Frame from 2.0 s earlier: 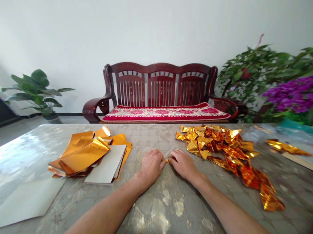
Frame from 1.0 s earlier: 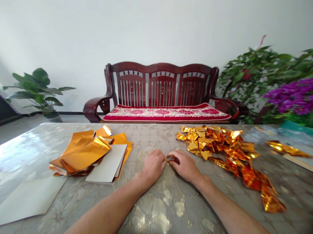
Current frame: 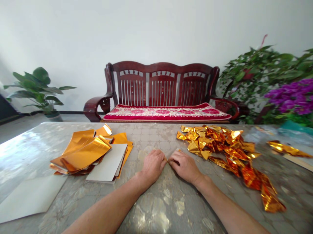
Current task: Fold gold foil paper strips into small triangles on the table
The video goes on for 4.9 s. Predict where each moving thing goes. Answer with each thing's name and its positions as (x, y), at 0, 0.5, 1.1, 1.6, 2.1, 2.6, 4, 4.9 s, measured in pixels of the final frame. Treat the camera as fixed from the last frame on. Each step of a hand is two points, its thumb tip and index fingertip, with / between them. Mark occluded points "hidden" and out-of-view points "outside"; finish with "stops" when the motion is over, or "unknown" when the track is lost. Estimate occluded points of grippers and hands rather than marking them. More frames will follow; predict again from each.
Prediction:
left hand: (165, 159)/(164, 162) (165, 159)/(164, 163) (165, 158)/(163, 162) (166, 158)/(163, 161) (166, 157)/(163, 159) (165, 158)/(162, 159) (169, 163)/(170, 163) (168, 166)/(169, 165)
right hand: (171, 161)/(170, 164) (171, 156)/(169, 158) (172, 156)/(171, 155) (172, 156)/(170, 154) stops

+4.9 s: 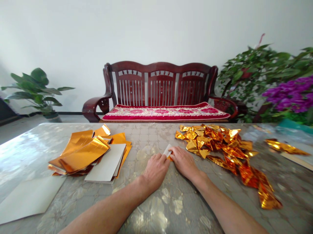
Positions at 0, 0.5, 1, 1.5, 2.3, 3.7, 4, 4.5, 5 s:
small folded gold foil paper: (168, 155) (168, 155) (168, 154) (168, 155) (169, 155) (169, 158) (168, 157) (170, 166) (170, 168)
left hand: (166, 166)/(168, 165) (166, 165)/(167, 165) (166, 165)/(168, 164) (165, 165)/(168, 164) (165, 165)/(167, 165) (170, 172)/(172, 172) (171, 172)/(172, 171) (164, 158)/(166, 154) (162, 156)/(163, 159)

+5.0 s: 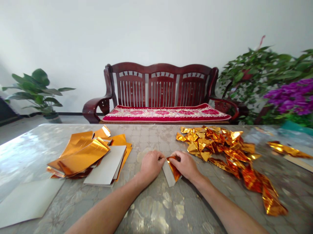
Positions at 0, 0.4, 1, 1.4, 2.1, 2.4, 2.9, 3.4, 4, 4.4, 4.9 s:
small folded gold foil paper: (171, 171) (172, 173) (171, 173) (170, 174) (170, 175) (170, 175) (171, 176) stops
left hand: (163, 158)/(164, 162) (163, 160)/(165, 162) (160, 160)/(161, 164) (160, 160)/(161, 164) (161, 158)/(160, 162) (162, 160)/(163, 161) (162, 166)/(163, 168) (163, 167)/(163, 169) (162, 167)/(163, 169) (163, 167)/(163, 169) (165, 169)/(164, 170)
right hand: (171, 158)/(170, 159) (171, 159)/(171, 160) (171, 160)/(171, 162) (169, 160)/(171, 163) (168, 161)/(171, 165) (168, 162)/(170, 165) (169, 163)/(171, 166) (176, 167)/(174, 167) (172, 167)/(174, 171) (172, 167)/(175, 173) (175, 170)/(174, 175)

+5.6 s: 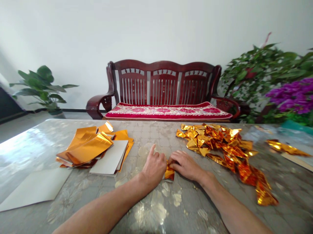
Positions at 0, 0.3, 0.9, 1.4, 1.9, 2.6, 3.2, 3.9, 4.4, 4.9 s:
small folded gold foil paper: (169, 172) (169, 171) (168, 158) (168, 156) stops
left hand: (165, 163)/(164, 163) (166, 162)/(166, 159) (166, 167)/(167, 163) (163, 157)/(163, 159) (163, 157)/(164, 157) (167, 167)/(169, 163) (167, 166)/(170, 163) (166, 166)/(169, 161) (165, 162)/(167, 161) (164, 156)/(165, 156)
right hand: (170, 164)/(171, 165) (170, 164)/(169, 166) (174, 157)/(172, 159) (174, 157)/(173, 160) (171, 158)/(170, 160) (172, 155)/(168, 155) (172, 155)/(168, 151) (173, 152)/(174, 154) (172, 151)/(170, 149) (172, 150)/(172, 150)

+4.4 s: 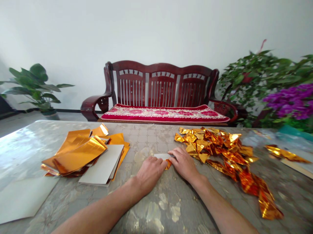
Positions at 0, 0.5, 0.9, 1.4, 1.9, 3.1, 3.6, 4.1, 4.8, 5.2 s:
small folded gold foil paper: (166, 161) (166, 161) (165, 163) (166, 162) (166, 163) (166, 163) (165, 164) (166, 166) (166, 161) (163, 153)
left hand: (162, 169)/(164, 168) (162, 162)/(163, 162) (161, 161)/(161, 152) (160, 158)/(160, 157) (160, 158)/(161, 159) (158, 164)/(157, 166) (161, 160)/(158, 157) (162, 163)/(158, 161) (162, 159)/(163, 157) (159, 155)/(160, 159)
right hand: (170, 157)/(168, 154) (170, 156)/(170, 156) (171, 157)/(169, 154) (171, 156)/(170, 158) (170, 157)/(170, 159) (175, 161)/(171, 163) (171, 159)/(172, 162) (171, 161)/(173, 161) (173, 159)/(175, 162) (176, 154)/(176, 155)

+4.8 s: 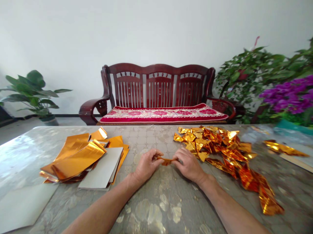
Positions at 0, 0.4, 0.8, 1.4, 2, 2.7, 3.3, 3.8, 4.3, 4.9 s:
small folded gold foil paper: (166, 161) (163, 153) (166, 155) (164, 162) (165, 165) stops
left hand: (161, 160)/(162, 158) (158, 156)/(160, 160) (169, 168)/(167, 171) (161, 156)/(161, 155) (164, 157)/(163, 160) (165, 158)/(164, 161) (165, 159)/(164, 161) (166, 160)/(164, 162) (163, 158)/(164, 158) (161, 157)/(161, 159)
right hand: (172, 159)/(174, 162) (175, 154)/(175, 155) (167, 157)/(172, 166) (166, 160)/(167, 167) (167, 160)/(162, 156) (168, 159)/(163, 159) (168, 160)/(165, 161) stops

